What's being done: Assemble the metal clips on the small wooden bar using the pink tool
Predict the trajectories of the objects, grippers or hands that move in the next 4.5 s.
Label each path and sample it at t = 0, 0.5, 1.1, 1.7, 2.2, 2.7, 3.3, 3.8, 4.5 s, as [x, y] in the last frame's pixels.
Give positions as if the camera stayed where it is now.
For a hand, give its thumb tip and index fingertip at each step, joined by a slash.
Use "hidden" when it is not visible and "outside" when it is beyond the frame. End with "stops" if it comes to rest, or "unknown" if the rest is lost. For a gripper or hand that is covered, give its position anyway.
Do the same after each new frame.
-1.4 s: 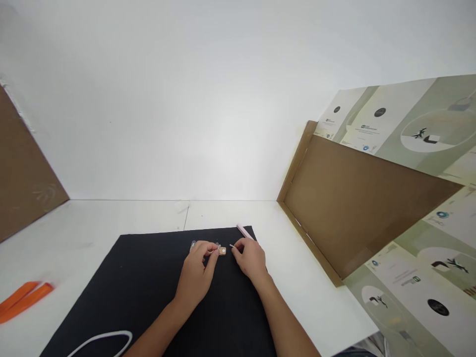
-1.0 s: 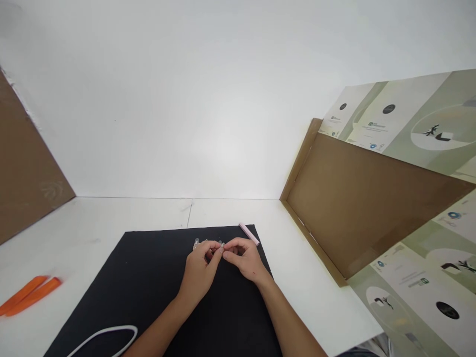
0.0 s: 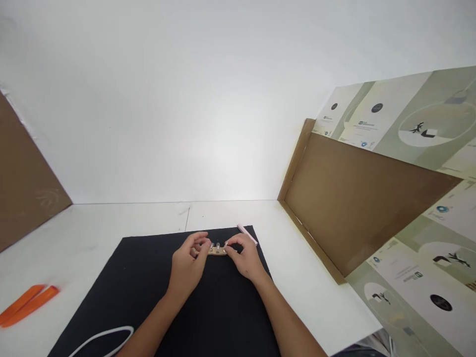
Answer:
left hand: [209, 241]/[206, 235] [189, 252]/[190, 237] [195, 254]/[196, 247] [194, 254]/[196, 247] [195, 254]/[196, 247] [195, 252]/[195, 247] [195, 253]/[196, 247] [196, 249]/[197, 248] [195, 248]/[196, 249]
right hand: [226, 247]/[225, 246] [227, 251]/[225, 250] [227, 248]/[225, 250] [227, 245]/[224, 247] [229, 247]/[225, 247] [227, 254]/[225, 251] [227, 254]/[224, 251] [234, 256]/[230, 247] [252, 237]/[250, 228]

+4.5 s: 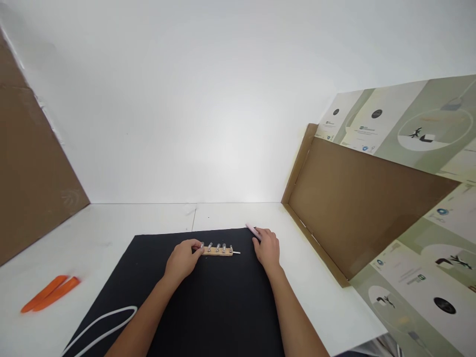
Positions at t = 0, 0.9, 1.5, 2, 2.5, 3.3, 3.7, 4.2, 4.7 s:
pink pen-shaped tool: [255, 232] [253, 234] [243, 242] [247, 239] [237, 222] [234, 230] [237, 230] [239, 232] [241, 231]
left hand: [201, 247]/[202, 248] [199, 242]/[199, 244] [199, 243]/[200, 246] [199, 240]/[199, 242] [201, 238]/[203, 239] [208, 241]/[211, 238] stops
right hand: [256, 239]/[254, 230] [245, 244]/[245, 236] [241, 246]/[243, 230] [249, 229]/[239, 230] [234, 219]/[239, 215] [226, 234]/[237, 225] [228, 232]/[240, 225] [229, 233]/[241, 228] [231, 232]/[243, 228]

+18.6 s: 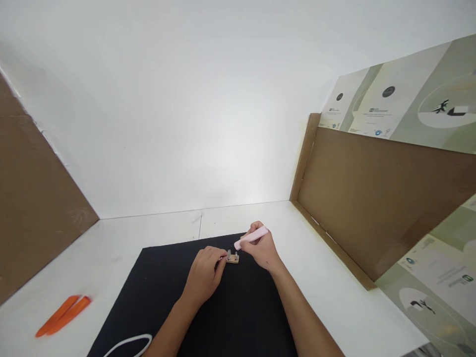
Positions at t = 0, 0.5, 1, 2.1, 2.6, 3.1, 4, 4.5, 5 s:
pink pen-shaped tool: [251, 238] [249, 241] [246, 246] [247, 246] [249, 242] [255, 235] [251, 239] [244, 246] [243, 247]
right hand: [243, 245]/[252, 235] [242, 248]/[251, 236] [239, 253]/[248, 239] [240, 254]/[249, 240] [243, 251]/[251, 238] [245, 239]/[257, 232] [242, 243]/[251, 236] [238, 254]/[246, 241] [237, 253]/[245, 243]

